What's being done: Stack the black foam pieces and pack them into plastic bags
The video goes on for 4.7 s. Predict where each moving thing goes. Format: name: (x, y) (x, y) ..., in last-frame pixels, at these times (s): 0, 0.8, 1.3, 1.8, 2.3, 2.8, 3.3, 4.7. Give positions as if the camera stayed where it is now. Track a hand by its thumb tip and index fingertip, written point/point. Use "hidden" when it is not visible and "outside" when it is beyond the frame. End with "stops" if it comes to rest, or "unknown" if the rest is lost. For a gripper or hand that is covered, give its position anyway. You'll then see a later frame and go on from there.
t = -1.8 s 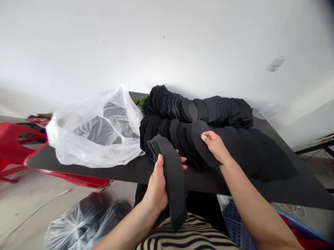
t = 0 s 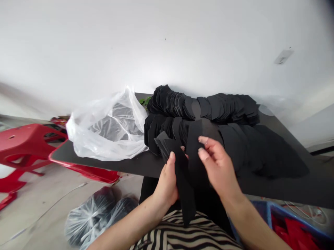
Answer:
handful of black foam strips: (180, 174) (177, 173) (177, 176) (184, 177) (176, 168) (172, 166) (175, 169) (175, 174)
wide black foam piece: hidden (176, 175) (188, 182) (230, 148) (223, 153) (223, 153) hidden hidden
wide black foam piece: hidden hidden hidden (184, 179) (179, 169) (177, 169) (177, 149) hidden
left hand: (175, 154)/(183, 152) (165, 150)/(182, 149) (172, 152)/(183, 151) (176, 151)/(192, 151) (165, 153)/(181, 149) (169, 157)/(182, 155) (179, 163)/(189, 174) (162, 155)/(184, 156)
right hand: (201, 151)/(201, 138) (191, 152)/(189, 143) (195, 158)/(192, 149) (228, 138)/(229, 130) (183, 176)/(182, 167) (180, 182)/(177, 164) (176, 153)/(176, 136) (184, 157)/(182, 147)

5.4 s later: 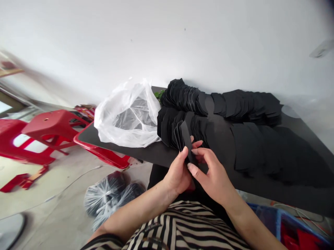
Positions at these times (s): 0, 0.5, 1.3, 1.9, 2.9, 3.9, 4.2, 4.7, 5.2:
handful of black foam strips: (188, 153) (192, 157) (199, 162) (180, 149) (184, 148) (199, 157) (191, 151) (183, 149) (184, 155)
wide black foam piece: hidden (196, 158) (242, 148) (246, 144) hidden hidden hidden hidden hidden
curved black foam strip: hidden hidden hidden hidden hidden hidden (193, 144) (188, 143) (214, 132)
left hand: (186, 146)/(194, 140) (189, 149)/(199, 145) (194, 146)/(209, 150) (179, 150)/(181, 148) (178, 142)/(191, 139) (193, 144)/(205, 143) (188, 145)/(199, 141) (179, 147)/(189, 142) (174, 140)/(192, 140)
right hand: (192, 165)/(193, 153) (203, 158)/(199, 153) (241, 145)/(241, 138) (191, 155)/(189, 144) (187, 159)/(190, 149) (245, 144)/(246, 141) (203, 153)/(201, 145) (193, 153)/(193, 143) (218, 135)/(219, 132)

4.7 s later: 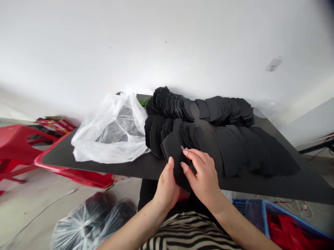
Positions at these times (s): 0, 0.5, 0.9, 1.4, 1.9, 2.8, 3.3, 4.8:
handful of black foam strips: (175, 160) (177, 165) (180, 164) (179, 162) (185, 166) (193, 165) hidden hidden
curved black foam strip: (180, 153) (203, 138) (202, 144) hidden hidden hidden hidden hidden
left hand: (172, 158)/(180, 152) (165, 151)/(183, 149) (172, 150)/(183, 149) (175, 155)/(180, 150) (178, 156)/(185, 153) (189, 152)/(199, 149) (185, 152)/(188, 144) unknown
right hand: (186, 163)/(184, 152) (207, 142)/(207, 138) (204, 147)/(201, 144) (182, 168)/(183, 157) (193, 166)/(189, 161) (222, 150)/(223, 144) (209, 143)/(212, 136) unknown

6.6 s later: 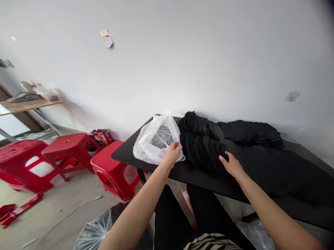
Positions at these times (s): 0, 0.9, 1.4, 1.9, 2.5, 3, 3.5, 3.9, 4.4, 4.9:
white plastic bag: (158, 139) (159, 136) (156, 126) (158, 126) (148, 130) (148, 124) (151, 124) (150, 121) (159, 120) (161, 120)
left hand: (181, 147)/(180, 143) (185, 136)/(183, 135) (182, 137)/(181, 133) (161, 133)/(160, 134) (126, 125)/(130, 126) (151, 137)/(152, 137) (147, 151)/(153, 150) (151, 135)/(152, 134) (161, 132)/(162, 126) (156, 141)/(161, 142)

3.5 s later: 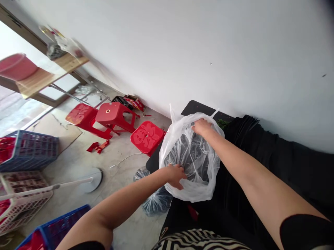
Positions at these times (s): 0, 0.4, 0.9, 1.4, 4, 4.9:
white plastic bag: (190, 156) (191, 152) (203, 149) (205, 150) (196, 135) (196, 135)
thick stack of black foam pieces: (250, 142) (250, 142) (250, 142) (250, 142) (249, 137) (257, 135)
left hand: (183, 191)/(188, 180) (186, 156)/(187, 150) (197, 144)/(199, 132) (192, 167)/(197, 164) (236, 121)/(230, 121) (287, 152)/(288, 149)
right hand: (192, 126)/(194, 121) (188, 169)/(189, 166) (170, 198)/(171, 189) (208, 183)/(206, 178) (267, 157)/(277, 150) (275, 156)/(271, 146)

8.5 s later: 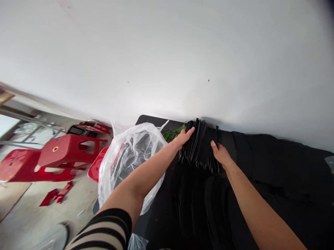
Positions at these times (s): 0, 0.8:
thick stack of black foam pieces: (200, 144) (207, 147)
left hand: (195, 129)/(191, 130) (207, 138)/(197, 132)

